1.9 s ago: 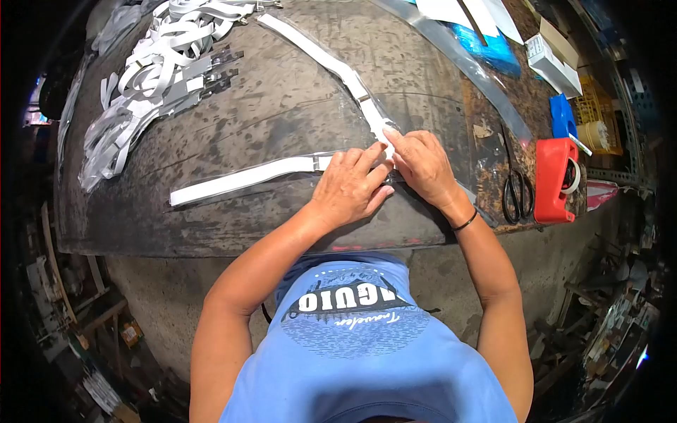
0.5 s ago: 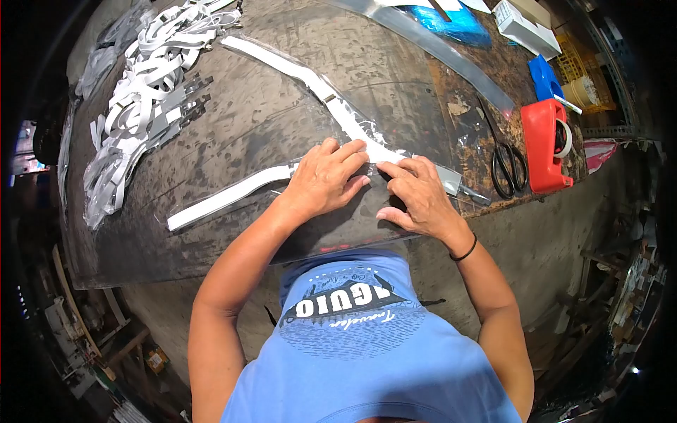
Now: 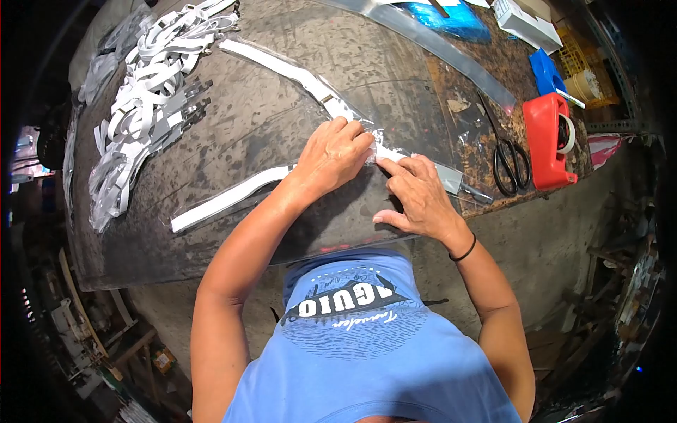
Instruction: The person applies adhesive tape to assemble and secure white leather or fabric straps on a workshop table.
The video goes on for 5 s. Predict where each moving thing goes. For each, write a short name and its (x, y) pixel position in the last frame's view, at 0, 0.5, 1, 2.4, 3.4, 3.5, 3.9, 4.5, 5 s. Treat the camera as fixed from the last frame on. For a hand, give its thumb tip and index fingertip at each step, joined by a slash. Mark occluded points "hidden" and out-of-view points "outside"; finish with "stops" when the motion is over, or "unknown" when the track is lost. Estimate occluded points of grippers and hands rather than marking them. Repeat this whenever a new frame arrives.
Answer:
left hand: (365, 151)/(370, 141) (366, 158)/(369, 151) (367, 163)/(372, 153) (355, 170)/(369, 153) stops
right hand: (377, 220)/(399, 191) (377, 223)/(399, 193) (378, 222)/(399, 193) (383, 150)/(393, 96) (384, 156)/(388, 150) (385, 156)/(389, 150) (385, 155)/(390, 148) (382, 155)/(388, 146) (384, 142)/(411, 132)

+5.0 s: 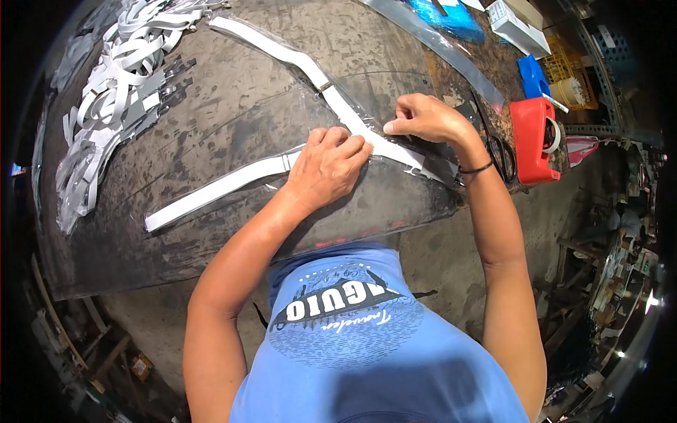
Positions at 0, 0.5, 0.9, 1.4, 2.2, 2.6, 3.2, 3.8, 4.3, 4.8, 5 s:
white Y-shaped strap in clear plastic sleeve: (373, 145) (372, 142) (374, 142) (373, 140) (374, 137) (376, 139) (367, 142) (367, 142) (365, 142) (359, 139) (357, 139)
small piece of clear tape: hidden hidden hidden (553, 159) (557, 174) (555, 180) (431, 215) (389, 191) (375, 135) (359, 137) (357, 137)
left hand: (349, 164)/(370, 146) (349, 164)/(372, 148) (372, 174)/(382, 147) (376, 182)/(388, 150) (377, 178)/(385, 139) (376, 178)/(386, 138) (413, 211)/(411, 191) (377, 196)/(380, 189) (349, 160)/(355, 137) (346, 158)/(352, 140) (343, 157)/(350, 138)
right hand: (385, 133)/(410, 124) (379, 138)/(406, 122) (554, 144)/(546, 147) (556, 160)/(550, 167) (555, 178)/(561, 169) (552, 179)/(566, 167) (441, 216)/(454, 157) (394, 190)/(396, 184) (386, 131)/(388, 128) (366, 136)/(369, 131) (365, 138)/(368, 131)

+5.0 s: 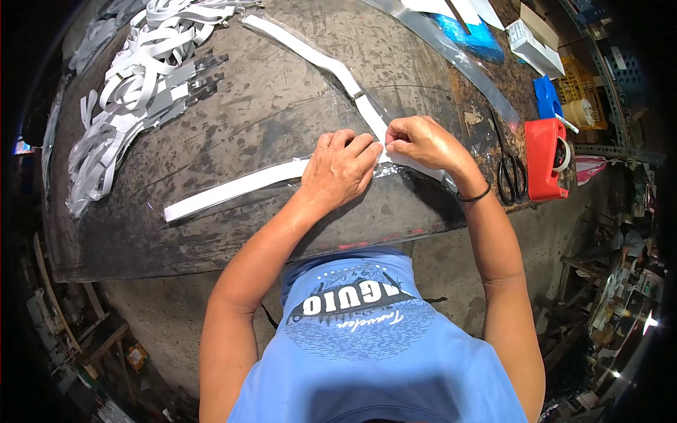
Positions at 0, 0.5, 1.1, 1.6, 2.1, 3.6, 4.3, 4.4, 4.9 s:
white Y-shaped strap in clear plastic sleeve: (385, 148) (389, 149) (390, 149) (395, 149) (392, 150) (355, 133) (349, 161) (349, 161) (356, 157)
left hand: (371, 164)/(379, 147) (369, 166)/(381, 148) (366, 168)/(382, 148) (291, 59)/(298, 43) (259, 30)/(288, 15) (161, 175)/(165, 149) (168, 183)/(167, 150) (163, 181)/(162, 155) (163, 83)/(163, 62)
right hand: (393, 147)/(395, 141) (390, 143)/(406, 114) (391, 147)/(416, 125) (395, 155)/(414, 140) (390, 157)/(411, 136) (375, 134)/(374, 130) (410, 179)/(415, 151) (410, 179)/(416, 151) (421, 177)/(429, 162)

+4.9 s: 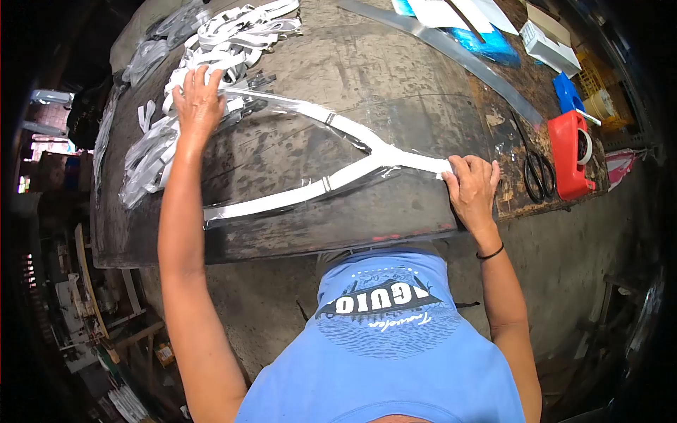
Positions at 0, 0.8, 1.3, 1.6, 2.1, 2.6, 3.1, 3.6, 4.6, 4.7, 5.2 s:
white Y-shaped strap in clear plastic sleeve: (385, 155) (414, 157) (413, 158) (416, 157) (414, 159) (414, 159) (415, 160) (409, 156) (410, 155) (409, 160) (415, 160)
left hand: (221, 94)/(222, 77) (403, 163)/(405, 147) (404, 165)/(402, 151) (407, 166)/(408, 146) (406, 154)/(407, 148) (408, 160)/(408, 154) (408, 158)/(412, 154) (290, 101)/(296, 81) (384, 133)/(392, 110) (411, 171)/(420, 146) (411, 159)/(411, 153)
right hand: (447, 175)/(453, 160) (438, 186)/(434, 164) (430, 180)/(426, 162) (439, 181)/(436, 162) (416, 169)/(423, 157) (415, 165)/(423, 159) (419, 166)/(421, 147) (416, 162)/(422, 161) (417, 160)/(423, 156) stops

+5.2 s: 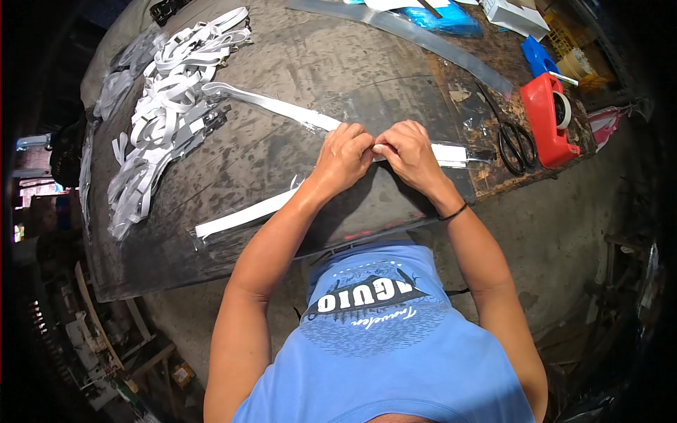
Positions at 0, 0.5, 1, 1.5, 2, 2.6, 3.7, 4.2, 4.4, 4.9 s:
left hand: (372, 151)/(371, 145) (374, 151)/(371, 149) (373, 151)/(372, 149) (371, 152)/(372, 148) (375, 152)/(372, 150) (374, 154)/(376, 146) (377, 153)/(378, 145) (360, 190)/(367, 180) (373, 187)/(377, 171) (380, 185)/(379, 164)

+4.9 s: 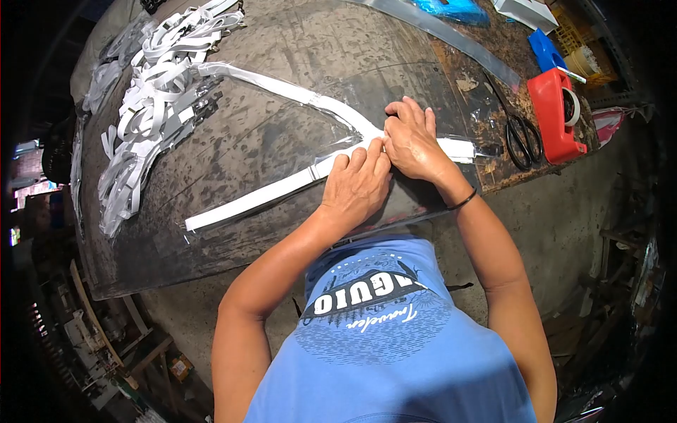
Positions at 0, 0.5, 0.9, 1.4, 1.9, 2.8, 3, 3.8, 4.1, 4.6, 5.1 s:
small piece of clear tape: hidden hidden hidden hidden (577, 128) (582, 150) (580, 148) (384, 167) (384, 170) (390, 178) (395, 143)
left hand: (383, 177)/(383, 155) (383, 178)/(383, 156) (382, 176)/(387, 142) (379, 174)/(385, 143) (382, 172)/(391, 143) (380, 172)/(392, 142) (381, 172)/(393, 142) (383, 172)/(389, 149) stops
right hand: (388, 139)/(392, 132) (398, 147)/(399, 138) (396, 139)/(401, 133) (596, 157)/(590, 155) (577, 129)/(574, 132) (580, 153)/(588, 148) (578, 152)/(584, 146) (384, 176)/(382, 134) (389, 177)/(402, 138) (391, 183)/(390, 186) (408, 138)/(416, 100)

